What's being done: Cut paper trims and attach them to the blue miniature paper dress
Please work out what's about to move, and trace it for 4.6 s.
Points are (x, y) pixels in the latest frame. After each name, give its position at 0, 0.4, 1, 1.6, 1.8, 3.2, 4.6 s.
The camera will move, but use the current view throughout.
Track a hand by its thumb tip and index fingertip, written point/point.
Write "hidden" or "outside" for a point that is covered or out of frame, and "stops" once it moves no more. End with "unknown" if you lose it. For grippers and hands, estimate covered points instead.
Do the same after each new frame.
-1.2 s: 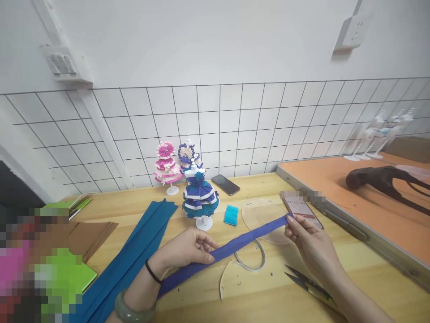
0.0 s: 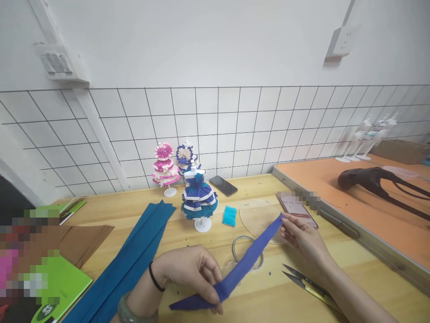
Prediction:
purple-blue paper strip: (234, 276) (251, 298) (236, 257) (222, 241) (223, 242) (227, 235) (226, 235)
left hand: (221, 304)/(224, 297) outside (235, 276)/(236, 267) (222, 238)/(223, 231) (223, 238)/(223, 229) (233, 242)/(231, 241) (241, 249)/(237, 253)
right hand: (281, 221)/(282, 216) (250, 242)/(248, 238) (234, 186)/(233, 184) (243, 243)/(236, 234) (239, 274)/(223, 261) (243, 281)/(230, 279) (240, 269)/(239, 282)

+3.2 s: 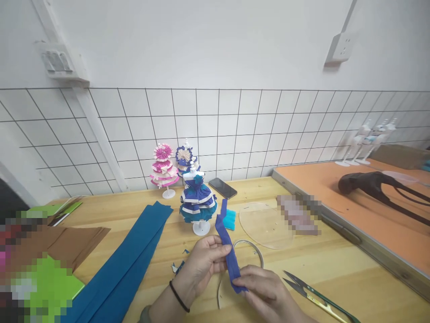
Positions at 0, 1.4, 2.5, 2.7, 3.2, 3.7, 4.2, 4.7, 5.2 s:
purple-blue paper strip: (226, 240) (225, 239) (227, 238) (227, 238) (227, 238) (228, 237) (227, 236) (228, 236) (235, 233)
left hand: (232, 246)/(230, 246) (240, 255)/(237, 258) (240, 251)/(237, 254) (241, 251)/(237, 254) (243, 251)/(237, 253) (247, 269)/(243, 255) (241, 253)/(239, 253) (249, 273)/(246, 259) (247, 259)/(240, 258)
right hand: (243, 289)/(229, 286) (239, 276)/(238, 289) (239, 270)/(243, 277) (240, 270)/(242, 277) (238, 272)/(244, 269) (239, 269)/(240, 255) (244, 264)/(242, 253) (245, 262)/(241, 253) (251, 256)/(249, 244)

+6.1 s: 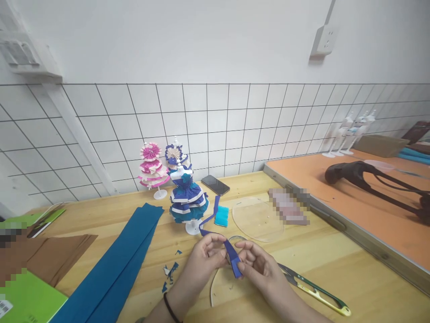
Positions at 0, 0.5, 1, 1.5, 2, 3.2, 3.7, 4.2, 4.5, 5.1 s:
purple-blue paper strip: (216, 235) (213, 239) (217, 239) (218, 234) (220, 226) (217, 236) stops
left hand: (232, 251)/(226, 242) (225, 245)/(219, 239) (225, 240)/(214, 244) (236, 253)/(232, 253) (239, 262)/(235, 241) (240, 261)/(235, 262) (242, 270)/(240, 261) (240, 271)/(239, 259) (238, 263)/(235, 257) (239, 269)/(238, 259)
right hand: (240, 262)/(237, 248) (235, 274)/(235, 272) (236, 273)/(229, 272) (241, 258)/(237, 246) (243, 259)/(236, 246) (243, 255)/(236, 248) (240, 257)/(236, 247) (238, 260)/(235, 247) (237, 260)/(235, 247) (240, 258)/(235, 248)

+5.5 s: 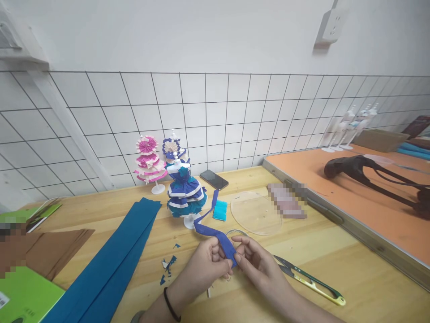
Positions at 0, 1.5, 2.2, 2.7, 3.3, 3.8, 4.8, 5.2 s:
purple-blue paper strip: (212, 232) (212, 233) (224, 237) (222, 237) (240, 214) (251, 229) (243, 225) (246, 234)
yellow and black thread snips: (308, 279) (308, 279) (308, 279) (308, 279) (308, 279) (308, 279) (309, 284) (283, 308)
left hand: (236, 262)/(234, 254) (237, 258)/(233, 252) (243, 288)/(243, 250) (236, 280)/(237, 251) (239, 250)/(240, 253) (241, 257)/(238, 265) (230, 248)/(230, 252) (236, 254)/(238, 257)
right hand: (236, 252)/(232, 242) (238, 253)/(232, 239) (234, 267)/(231, 240) (232, 268)/(229, 241) (242, 246)/(243, 227) (243, 239)/(240, 234) (315, 297)/(289, 277) (268, 283)/(261, 299)

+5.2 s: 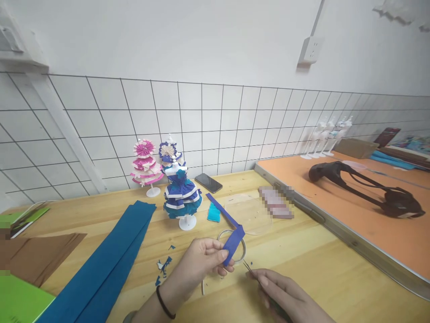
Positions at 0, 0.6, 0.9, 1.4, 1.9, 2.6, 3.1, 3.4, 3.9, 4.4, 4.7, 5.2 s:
purple-blue paper strip: (238, 232) (234, 231) (235, 232) (238, 235) (240, 236) (240, 235) (236, 230) (235, 231) (232, 243) (223, 245) (226, 243) (225, 249)
yellow and black thread snips: (270, 296) (272, 287) (274, 285) (280, 282) (280, 282) (280, 282) (276, 290) (271, 295) (264, 293) stops
left hand: (229, 250)/(231, 254) (228, 246)/(227, 253) (229, 248)/(229, 255) (232, 254)/(227, 234) (231, 256)/(227, 233) (231, 249)/(229, 255) (226, 244)/(223, 250) (225, 245)/(223, 251) (228, 254)/(226, 259) (221, 251)/(218, 254) (220, 235)/(220, 238) (219, 236)/(216, 244)
right hand: (257, 275)/(252, 291) (262, 288)/(256, 285) (259, 286)/(255, 283) (231, 258)/(232, 269) (233, 259)/(232, 269) (240, 260)/(234, 263) (279, 298)/(269, 298) (262, 286)/(258, 303) (243, 254)/(231, 246) (222, 247)/(218, 256) (218, 228)/(216, 234) (217, 235)/(210, 228)

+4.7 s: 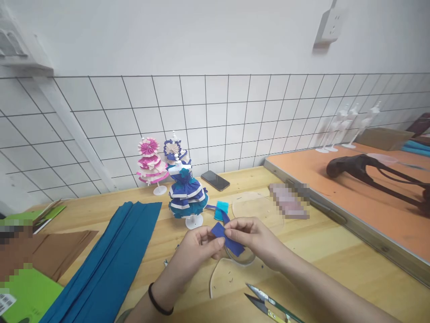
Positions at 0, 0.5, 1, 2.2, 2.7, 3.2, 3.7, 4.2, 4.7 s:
purple-blue paper strip: (234, 247) (233, 253) (233, 256) (234, 257) (233, 257) (233, 258) (232, 255) (229, 255) (228, 254)
left hand: (227, 238)/(227, 241) (226, 239)/(224, 247) (228, 242)/(223, 249) (228, 246)/(226, 252) (228, 239)/(223, 247) (230, 241)/(224, 250) (227, 238)/(226, 246) (228, 239)/(223, 248) (227, 239)/(223, 244)
right hand: (226, 230)/(223, 236) (224, 238)/(217, 230) (222, 240)/(220, 241) (224, 235)/(222, 240) (225, 244)/(218, 233) (223, 240)/(219, 241) (224, 236)/(221, 240) (224, 238)/(221, 242) (226, 238)/(222, 238)

